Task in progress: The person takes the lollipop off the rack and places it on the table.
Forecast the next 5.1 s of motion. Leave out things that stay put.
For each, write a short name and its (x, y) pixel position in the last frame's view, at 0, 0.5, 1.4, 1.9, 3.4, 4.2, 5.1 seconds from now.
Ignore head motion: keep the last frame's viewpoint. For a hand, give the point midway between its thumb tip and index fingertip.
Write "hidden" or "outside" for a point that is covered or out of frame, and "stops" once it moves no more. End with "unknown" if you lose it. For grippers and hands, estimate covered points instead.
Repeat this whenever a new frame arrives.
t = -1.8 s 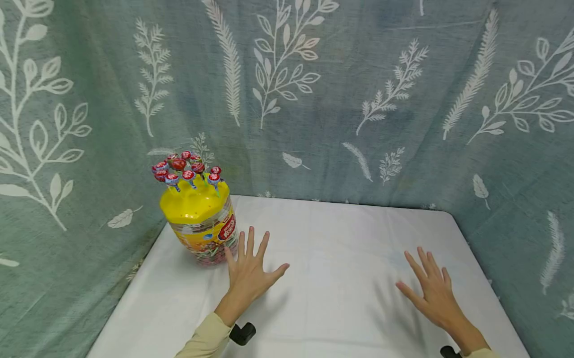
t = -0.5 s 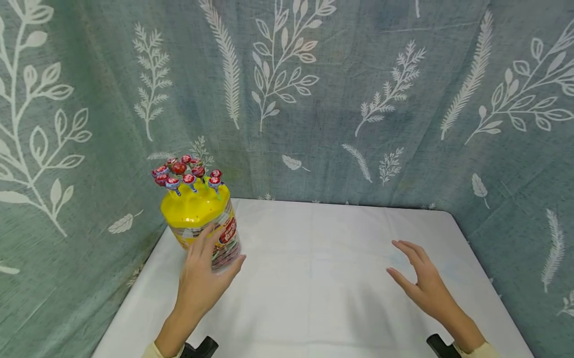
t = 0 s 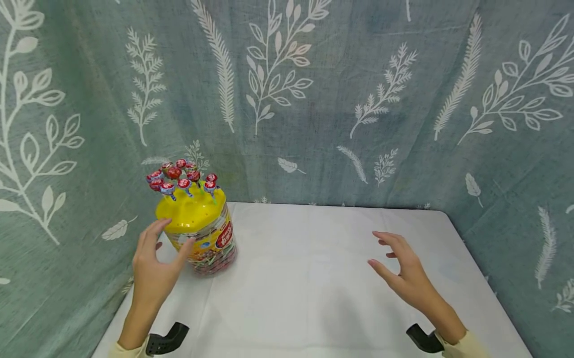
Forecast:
blue-wrapped lollipop with green stick: (210, 188) (210, 188) (210, 188) (210, 188) (228, 173) (251, 184) (265, 203)
left hand: (173, 229) (157, 208) (167, 208) stops
right hand: (360, 247) (328, 231) (263, 206) (230, 193) (216, 174) (239, 185) (254, 203)

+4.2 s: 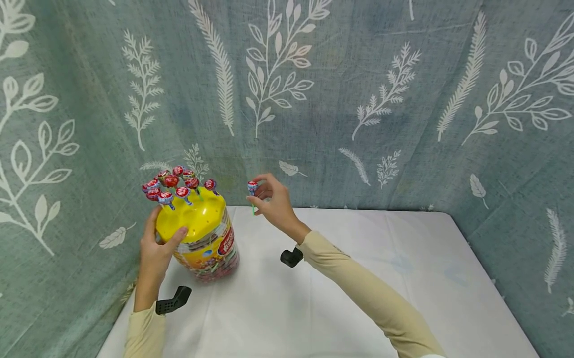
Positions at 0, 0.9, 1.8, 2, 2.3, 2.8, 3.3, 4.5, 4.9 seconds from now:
blue-wrapped lollipop with green stick: (252, 189) (266, 207) (272, 221) (274, 226) (278, 231) (283, 236) (289, 234) stops
right hand: (239, 190) (254, 207) (259, 221) (262, 227) (267, 232) (271, 225) (263, 210) (251, 195) (232, 190)

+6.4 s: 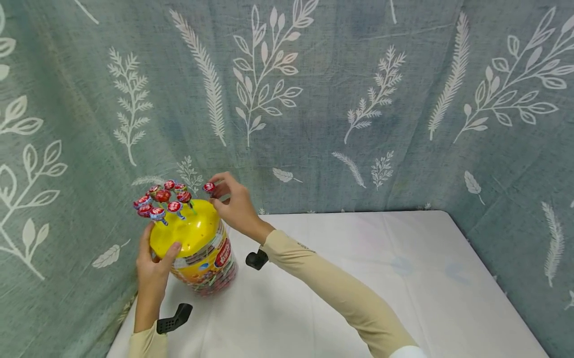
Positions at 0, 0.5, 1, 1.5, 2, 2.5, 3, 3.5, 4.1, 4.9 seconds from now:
purple-wrapped lollipop with yellow stick: (210, 189) (232, 185) (248, 190) (261, 199) (275, 208) (286, 218) (294, 226) (298, 233) (300, 240) (298, 241)
right hand: (200, 190) (222, 187) (237, 193) (250, 201) (263, 211) (275, 220) (283, 227) (286, 234) (288, 241) (290, 239)

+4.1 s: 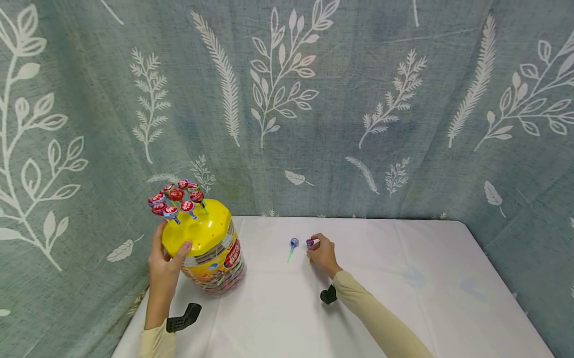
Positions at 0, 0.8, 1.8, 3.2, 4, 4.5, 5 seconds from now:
right hand: (298, 244) (300, 242) (295, 218) (242, 196) (204, 197) (188, 198) (188, 196)

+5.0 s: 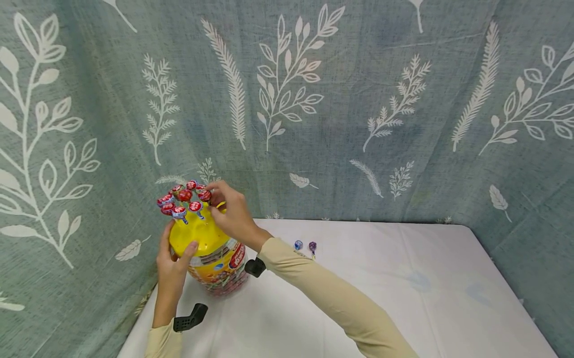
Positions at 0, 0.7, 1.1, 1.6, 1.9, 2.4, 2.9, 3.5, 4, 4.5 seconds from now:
dark red lollipop with green stick: (205, 196) (228, 190) (246, 192) (266, 195) (276, 197) (289, 204) (302, 211) (314, 222) (322, 231) (325, 238)
right hand: (196, 197) (219, 192) (237, 195) (257, 197) (265, 200) (279, 207) (291, 214) (302, 225) (309, 232) (314, 240)

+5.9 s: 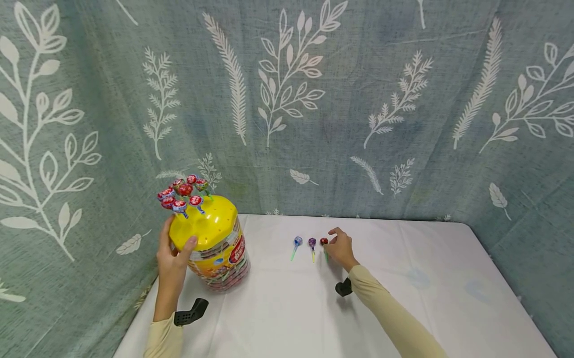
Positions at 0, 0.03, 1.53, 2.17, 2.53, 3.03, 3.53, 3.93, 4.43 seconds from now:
right hand: (315, 239) (315, 238) (286, 205) (260, 199) (241, 198) (214, 200) (192, 203) (187, 202) (196, 198)

